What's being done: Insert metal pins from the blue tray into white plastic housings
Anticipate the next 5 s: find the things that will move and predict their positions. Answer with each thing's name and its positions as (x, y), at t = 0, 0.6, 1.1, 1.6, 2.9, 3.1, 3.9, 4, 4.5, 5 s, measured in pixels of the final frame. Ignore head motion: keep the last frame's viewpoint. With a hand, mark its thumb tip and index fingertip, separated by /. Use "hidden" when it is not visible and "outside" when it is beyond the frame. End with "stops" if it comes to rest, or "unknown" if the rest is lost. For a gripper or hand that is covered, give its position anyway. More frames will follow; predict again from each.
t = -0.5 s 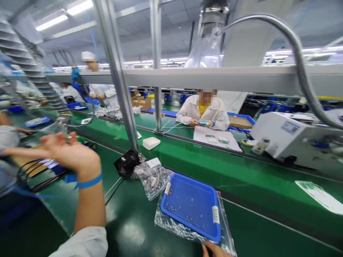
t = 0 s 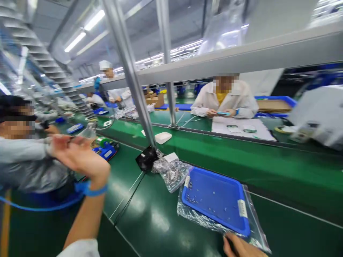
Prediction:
left hand: (83, 146)/(104, 132) (227, 256)/(249, 246) (221, 236)/(241, 231) (224, 234)/(244, 234) (225, 238)/(243, 239) (225, 238)/(243, 239) (227, 244)/(245, 235) (227, 245)/(245, 238) outside outside

